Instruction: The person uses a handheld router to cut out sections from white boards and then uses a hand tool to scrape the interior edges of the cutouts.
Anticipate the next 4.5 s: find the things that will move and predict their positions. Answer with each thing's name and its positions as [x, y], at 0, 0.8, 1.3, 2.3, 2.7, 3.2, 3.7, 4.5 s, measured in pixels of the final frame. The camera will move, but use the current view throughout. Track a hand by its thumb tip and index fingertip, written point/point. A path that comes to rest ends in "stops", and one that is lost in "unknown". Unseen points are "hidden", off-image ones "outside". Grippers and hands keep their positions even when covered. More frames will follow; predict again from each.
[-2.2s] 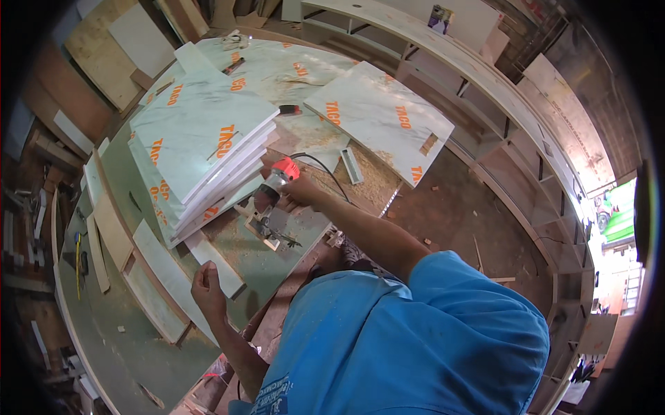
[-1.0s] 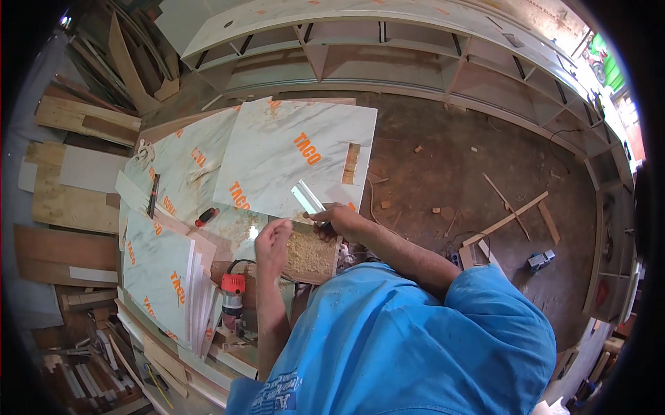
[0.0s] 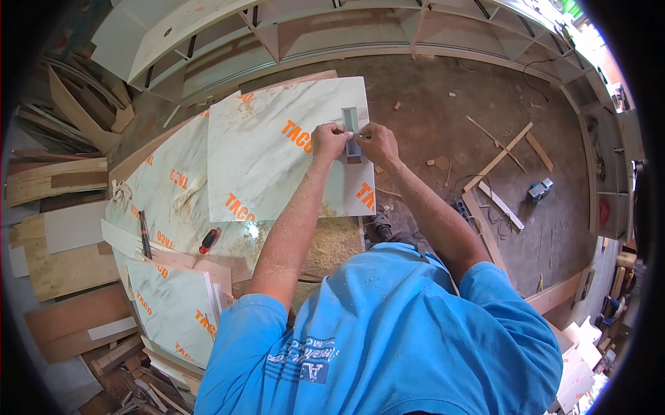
left hand: [350, 134]/[345, 133] [354, 142]/[344, 142] stops
right hand: [359, 138]/[363, 134] [363, 145]/[366, 142] [360, 138]/[377, 135] [355, 148]/[365, 141] [357, 154]/[367, 139] stops

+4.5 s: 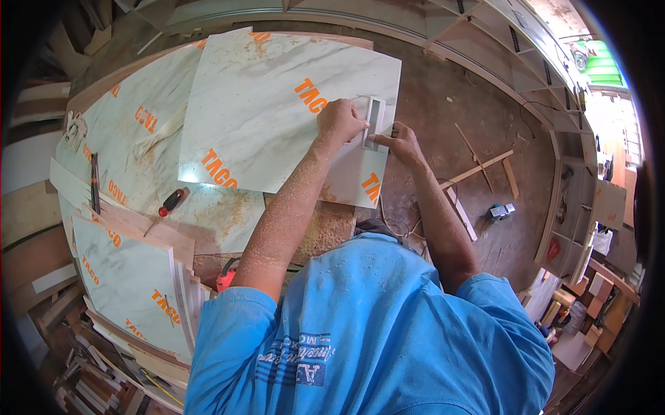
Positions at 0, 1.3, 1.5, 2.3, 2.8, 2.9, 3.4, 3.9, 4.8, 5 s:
rectangular metal recessed handle: [374, 122] [353, 118] [377, 112] [370, 115] [371, 111] [371, 110] [371, 115] [375, 110] [372, 116] [372, 116]
left hand: [366, 124]/[353, 125] [368, 151]/[354, 140] [396, 151]/[382, 130] [308, 292]/[300, 281] [308, 293]/[300, 283] [311, 288]/[303, 278] [326, 262]/[316, 251] [327, 247]/[318, 240] [205, 366]/[200, 354] [198, 369]/[195, 357]
right hand: [372, 137]/[380, 131] [403, 208]/[403, 211] [406, 198]/[405, 204] [382, 127]/[383, 125] [374, 115]/[400, 105] [373, 115]/[396, 107] [371, 112]/[384, 123] [364, 104]/[368, 105] [352, 143]/[353, 140] [314, 229]/[316, 227]

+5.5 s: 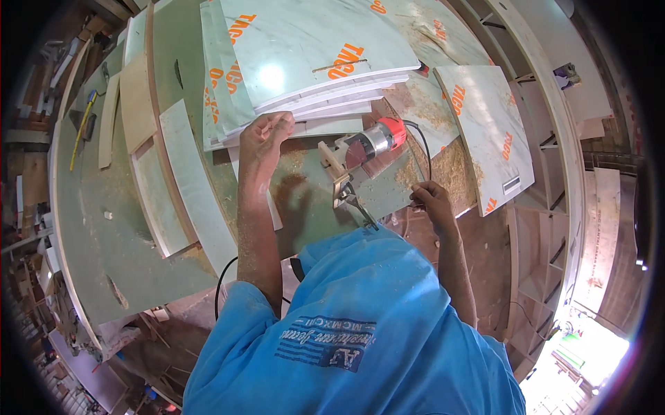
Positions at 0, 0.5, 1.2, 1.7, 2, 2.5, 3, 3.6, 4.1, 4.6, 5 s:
left hand: [287, 114]/[290, 115] [326, 110]/[323, 111] [457, 193]/[449, 178] [501, 193]/[498, 185] [498, 189]/[495, 185] [495, 188]/[491, 185] [495, 190]/[492, 187] [496, 190]/[493, 187] [497, 186]/[492, 183] [495, 183]/[491, 175] [493, 183]/[490, 173]
right hand: [416, 187]/[414, 190] [419, 210]/[418, 214] [488, 217]/[483, 218] [464, 242]/[460, 245] [446, 272]/[444, 274] [447, 259]/[445, 261] [441, 262]/[438, 264] [451, 252]/[449, 254] [463, 245]/[461, 247] [511, 197]/[499, 199] [498, 182]/[493, 187]

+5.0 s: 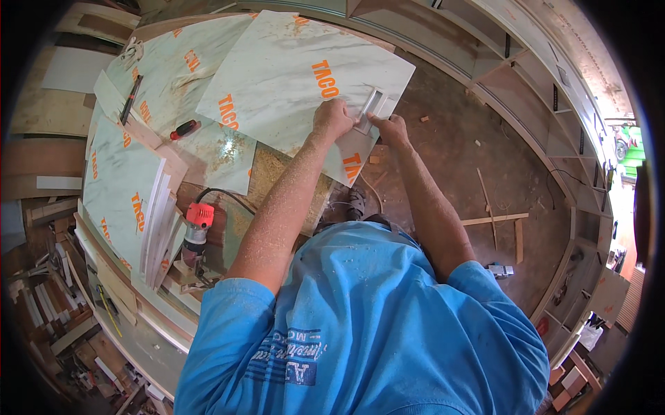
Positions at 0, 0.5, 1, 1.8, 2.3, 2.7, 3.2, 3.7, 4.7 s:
rectangular metal recessed handle: [369, 110] [367, 110] [369, 111] [370, 109] [371, 106] [367, 108] [376, 110] [374, 111] [255, 202]
left hand: [358, 123]/[344, 119] [354, 123]/[339, 120] [352, 123]/[336, 119] [360, 126]/[345, 122] [362, 123]/[355, 122] [364, 127]/[358, 127] [367, 135]/[361, 123] [369, 138]/[366, 127] [146, 278]/[147, 272]
right hand: [366, 115]/[372, 121] [363, 116]/[370, 120] [363, 116]/[367, 121] [366, 116]/[384, 116] [368, 116]/[377, 113] [373, 119]/[384, 118] [382, 122]/[388, 118] [382, 124]/[393, 119] [203, 240]/[214, 237]

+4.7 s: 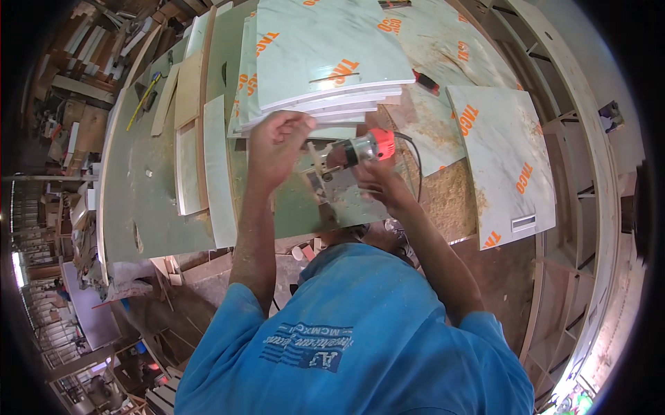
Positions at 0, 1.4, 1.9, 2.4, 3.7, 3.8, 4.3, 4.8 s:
red and silver handheld router: [362, 149] [483, 354] [520, 327] [560, 245] [551, 227] [552, 229] [544, 212] [541, 207]
rectangular metal recessed handle: [524, 222] [529, 227] [532, 221] [478, 147] stops
left hand: [313, 125]/[309, 121] [505, 242]/[503, 231] [511, 222]/[505, 216] [461, 158]/[457, 147] [523, 217]/[539, 204] [525, 217]/[540, 205] [517, 222]/[535, 213] [518, 221]/[531, 212]
right hand: [370, 164]/[364, 169] [483, 354]/[486, 348] [517, 321]/[518, 319] [552, 236]/[557, 239] [539, 220]/[544, 221] [536, 225]/[543, 226] [512, 260]/[512, 257] [523, 249]/[521, 243]

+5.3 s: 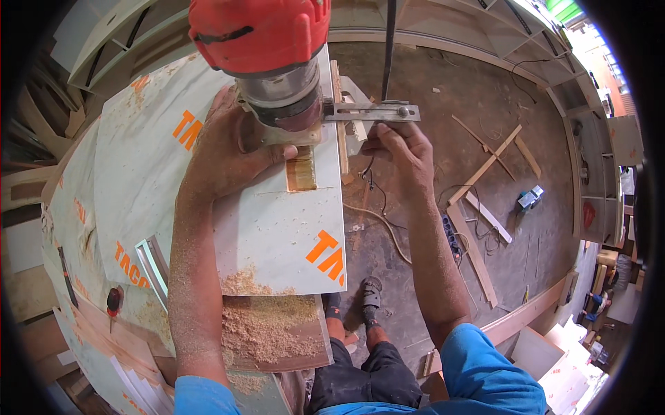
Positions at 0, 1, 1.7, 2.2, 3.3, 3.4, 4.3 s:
red and silver handheld router: [276, 71] [335, 31] [355, 24] [326, 36] [353, 26] [352, 30] [363, 26]
left hand: [296, 152]/[280, 103] [293, 153]/[301, 100] [299, 143]/[288, 94] [294, 147]/[282, 94] [301, 147]/[288, 89] [300, 144]/[286, 88] [303, 142]/[279, 106]
right hand: [382, 128]/[375, 122] [411, 112]/[402, 110] [408, 108]/[403, 108] [398, 115]/[394, 109] [419, 125]/[424, 113] [437, 114]/[443, 89] [428, 114]/[425, 92]

